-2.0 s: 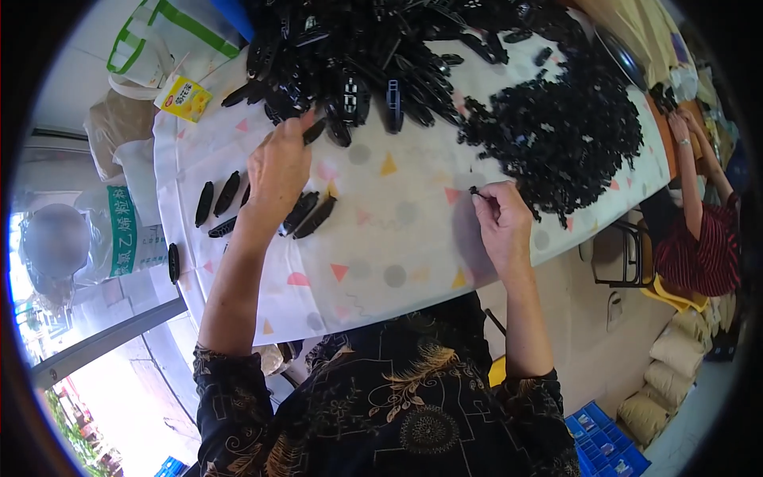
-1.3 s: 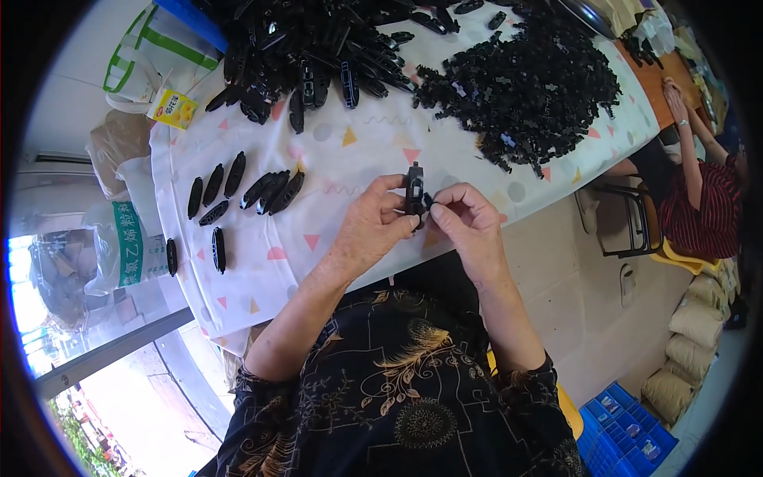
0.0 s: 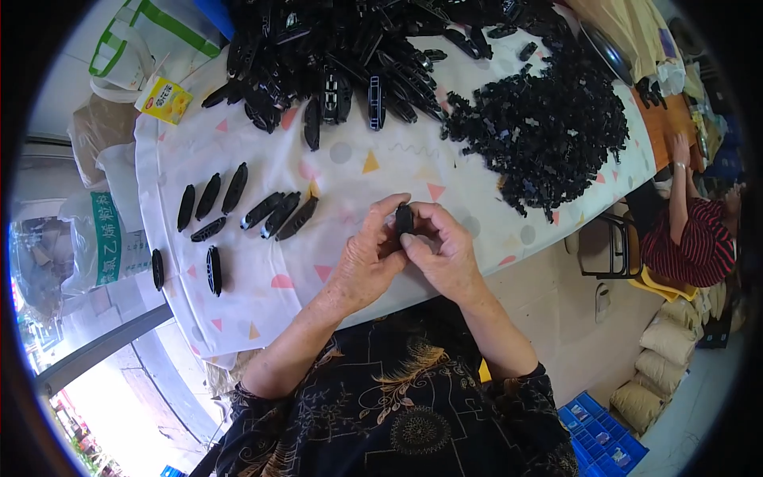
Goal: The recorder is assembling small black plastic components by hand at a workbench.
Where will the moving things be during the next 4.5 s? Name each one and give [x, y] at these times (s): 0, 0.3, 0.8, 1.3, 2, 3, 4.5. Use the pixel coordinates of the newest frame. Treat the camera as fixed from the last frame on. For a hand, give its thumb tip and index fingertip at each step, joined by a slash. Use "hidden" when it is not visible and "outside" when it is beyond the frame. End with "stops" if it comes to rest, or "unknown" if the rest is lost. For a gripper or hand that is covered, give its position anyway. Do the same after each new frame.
black oblong plastic shell: [404, 221] [371, 205] [331, 191] [287, 179] [237, 168] stops
black oblong plastic shell: [312, 123] [312, 123] [312, 123] [309, 117] [409, 228] [429, 246] hidden
small black plastic clip: hidden hidden [472, 146] [436, 179] [424, 246] hidden hidden
left hand: [405, 252]/[402, 198] [373, 235]/[374, 182] [335, 210]/[341, 176] [327, 149]/[316, 128] [396, 235]/[403, 217] [424, 278]/[420, 223] [328, 125]/[311, 103]
right hand: [403, 240]/[402, 213] [455, 193]/[455, 171] [481, 153]/[480, 145] [439, 182]/[440, 182] [434, 248]/[436, 244] [427, 263]/[425, 226] [474, 200]/[480, 190]

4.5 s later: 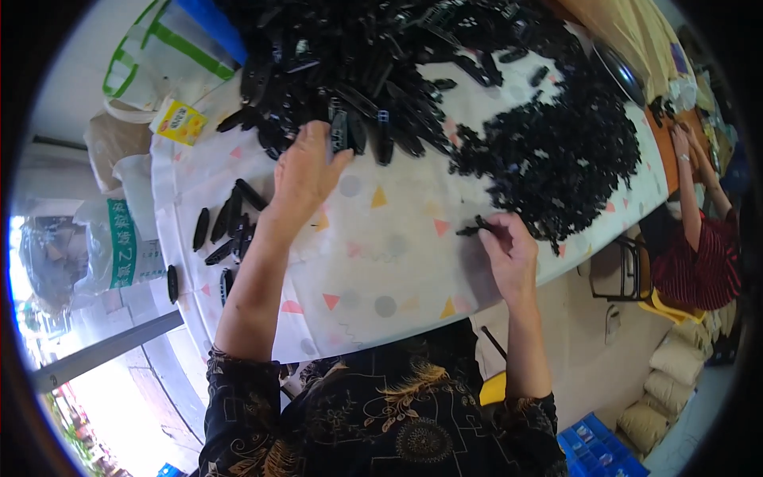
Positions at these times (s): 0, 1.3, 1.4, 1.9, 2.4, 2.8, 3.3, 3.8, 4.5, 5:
black oblong plastic shell: [339, 131] [440, 274] [442, 283] [440, 291] [444, 270] [427, 269] [413, 267] [350, 151] [350, 182] [416, 292]
black oblong plastic shell: hidden [371, 139] [371, 139] [371, 139] [371, 139] [371, 139] [371, 139] [371, 139] [374, 171] [449, 259]
small black plastic clip: [483, 223] [443, 284] [441, 289] hidden hidden hidden hidden hidden hidden hidden
small black plastic clip: [467, 231] [467, 231] [467, 231] [467, 231] [467, 231] [467, 231] [467, 231] [472, 228] [488, 267] [458, 283]
left hand: [345, 154]/[329, 132] [425, 280]/[422, 260] [424, 283]/[425, 262] [433, 297]/[434, 271] [438, 284]/[433, 260] [429, 292]/[428, 235] [411, 299]/[423, 246] [362, 155]/[362, 145] [368, 184]/[359, 162] [440, 287]/[434, 249]
right hand: [484, 233]/[491, 224] [455, 290]/[460, 287] [454, 291]/[456, 290] unknown

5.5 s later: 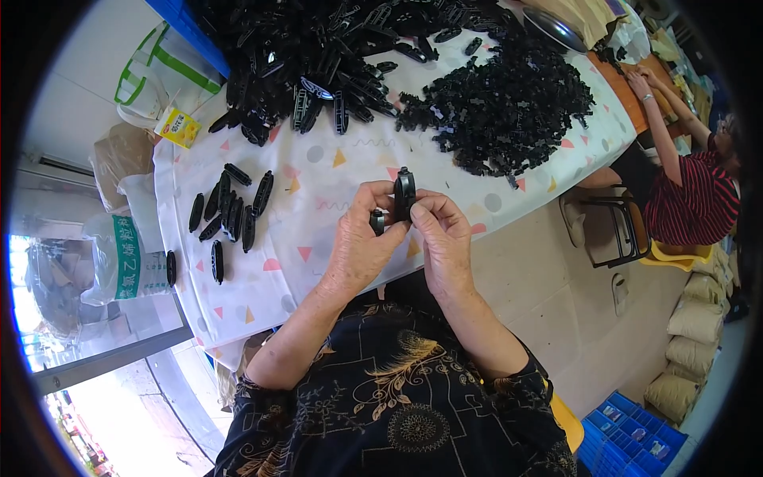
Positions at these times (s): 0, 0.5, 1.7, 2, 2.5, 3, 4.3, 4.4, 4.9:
black oblong plastic shell: [377, 222] [374, 225] [374, 230] [376, 243] [380, 268] hidden hidden hidden hidden
black oblong plastic shell: [404, 196] [394, 198] [393, 207] [395, 219] [389, 248] hidden hidden hidden hidden
left hand: [405, 223]/[395, 191] [400, 225]/[385, 194] [398, 235]/[387, 199] [400, 249]/[390, 201] [391, 272]/[384, 225] [281, 177]/[273, 166] [165, 221]/[159, 214] [174, 212]/[169, 204] [353, 134]/[339, 110]
right hand: [416, 211]/[417, 211] [401, 215]/[405, 213] [400, 217]/[398, 196] [395, 235]/[392, 209] [392, 262]/[389, 242] [406, 209]/[403, 205] [402, 210]/[397, 203] [405, 204]/[400, 197] [447, 128]/[448, 117]

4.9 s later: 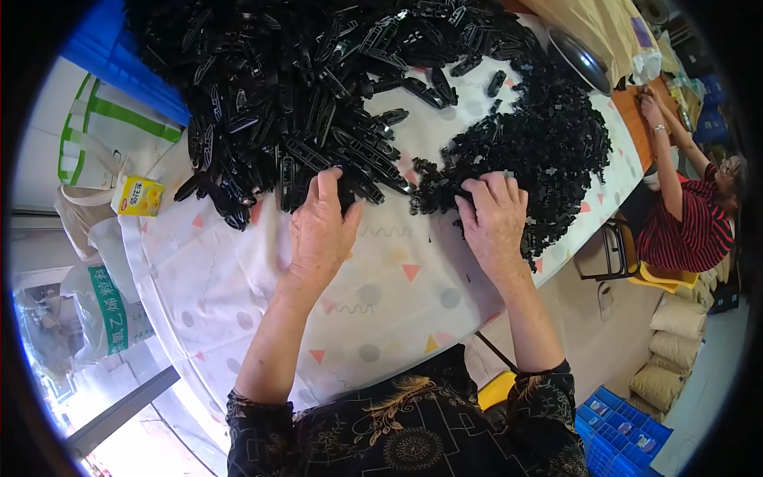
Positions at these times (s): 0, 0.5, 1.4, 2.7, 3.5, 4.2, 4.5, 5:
black oblong plastic shell: [345, 193] [348, 257] [363, 330] [356, 243] [362, 210] [373, 364] [376, 367] [368, 346]
black oblong plastic shell: [365, 187] [365, 187] [365, 187] [365, 187] [388, 199] [400, 322] [406, 341] [404, 320]
small black plastic clip: [465, 196] [421, 242] [378, 338] hidden hidden hidden hidden hidden
small black plastic clip: hidden hidden hidden hidden [460, 228] [422, 328] hidden hidden
left hand: [356, 207]/[337, 176] [344, 259]/[344, 239] [361, 326]/[361, 302] [373, 239]/[370, 218] [385, 206]/[385, 186] [387, 321]/[403, 298] [402, 326]/[412, 309] [396, 332]/[397, 310]
right hand: [466, 200]/[471, 190] [425, 250]/[425, 243] [381, 332]/[382, 327] [426, 243]/[436, 222] [459, 229]/[462, 227] [434, 335]/[436, 328] [426, 357]/[423, 357] [411, 330]/[409, 285]

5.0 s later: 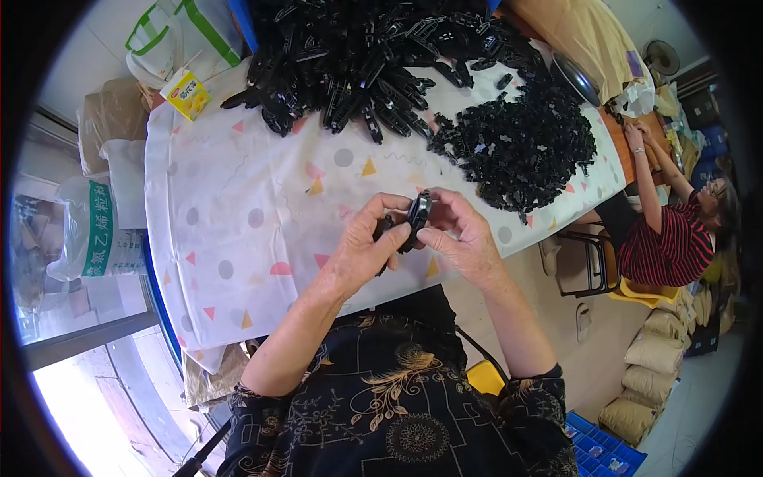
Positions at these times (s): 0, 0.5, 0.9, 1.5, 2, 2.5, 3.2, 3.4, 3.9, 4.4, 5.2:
black oblong plastic shell: [383, 233] [388, 220] [342, 219] [293, 251] stops
black oblong plastic shell: [416, 219] [412, 202] [360, 206] [316, 211] stops
black oblong plastic shell: [372, 124] [372, 124] [372, 124] [372, 124] [412, 175] [431, 237] [434, 227] [427, 224] [427, 228] [419, 199] [406, 132]
black oblong plastic shell: hidden [391, 121] [391, 121] [391, 121] [391, 121] [391, 121] [391, 121] [391, 121] [391, 121] [391, 121] [412, 163]
small black plastic clip: hidden hidden hidden [449, 163] [463, 215] [451, 234] [440, 243] [432, 239] hidden hidden hidden
left hand: [409, 227]/[411, 210] [405, 230]/[402, 194] [353, 227]/[359, 185] [353, 132]/[373, 117] [411, 195]/[405, 172] [420, 233]/[430, 215] [429, 239]/[434, 217] [421, 235]/[425, 210] [425, 259]/[425, 208] [415, 228]/[422, 182] [391, 141]/[398, 128]
right hand: [421, 231]/[422, 194] [408, 216]/[408, 188] [398, 213]/[401, 192] [464, 174]/[464, 163] [476, 225]/[479, 217] [459, 247]/[464, 242] [445, 244]/[452, 242] [433, 243]/[442, 240] [423, 245]/[424, 222] [412, 218]/[415, 200] [462, 159]/[463, 155]

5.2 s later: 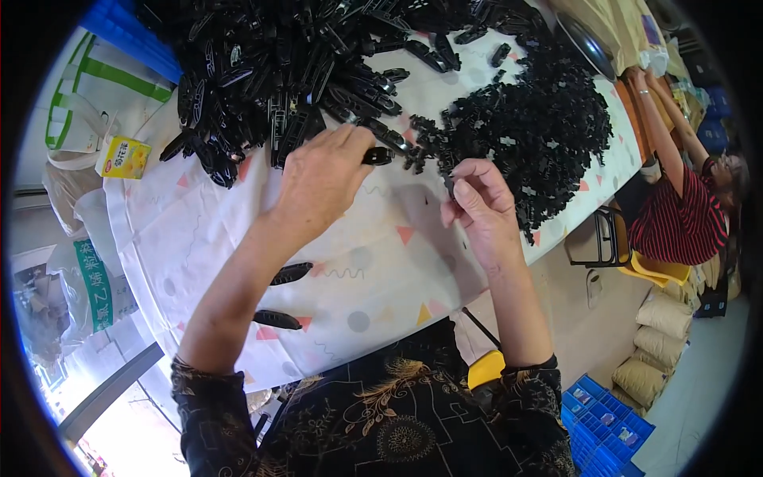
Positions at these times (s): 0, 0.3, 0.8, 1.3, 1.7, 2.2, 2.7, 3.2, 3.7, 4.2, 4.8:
black oblong plastic shell: [377, 156] [361, 238] [369, 313] [380, 319] [379, 313] [369, 301] [348, 303] [302, 289] stops
black oblong plastic shell: [387, 203] [401, 231] [410, 292] [410, 332] [413, 299] [398, 277] [372, 295] [365, 284] stops
black oblong plastic shell: [387, 135] [387, 135] [387, 135] [387, 135] [387, 135] [387, 135] [387, 135] [393, 126] [401, 204] [387, 273] [397, 315]
small black plastic clip: [452, 186] [452, 225] [423, 295] hidden hidden hidden hidden hidden hidden hidden hidden
small black plastic clip: hidden hidden hidden hidden hidden hidden hidden [425, 160] [434, 213] [408, 284] hidden
left hand: [360, 166]/[366, 150] [402, 233]/[396, 219] [397, 289]/[406, 269] [419, 313]/[418, 294] [408, 323]/[409, 288] [396, 300]/[385, 252] [365, 308]/[381, 266] [379, 144]/[398, 128] [408, 225]/[393, 200] [394, 307]/[382, 256] [405, 333]/[401, 285]
right hand: [453, 188]/[455, 178] [466, 230]/[461, 218] [432, 302]/[430, 294] [442, 328]/[437, 331] [420, 313]/[422, 262] [393, 290]/[387, 247] [405, 263]/[398, 243] [443, 173]/[436, 161] [454, 217]/[447, 204] [423, 288]/[422, 284] [424, 324]/[419, 326]

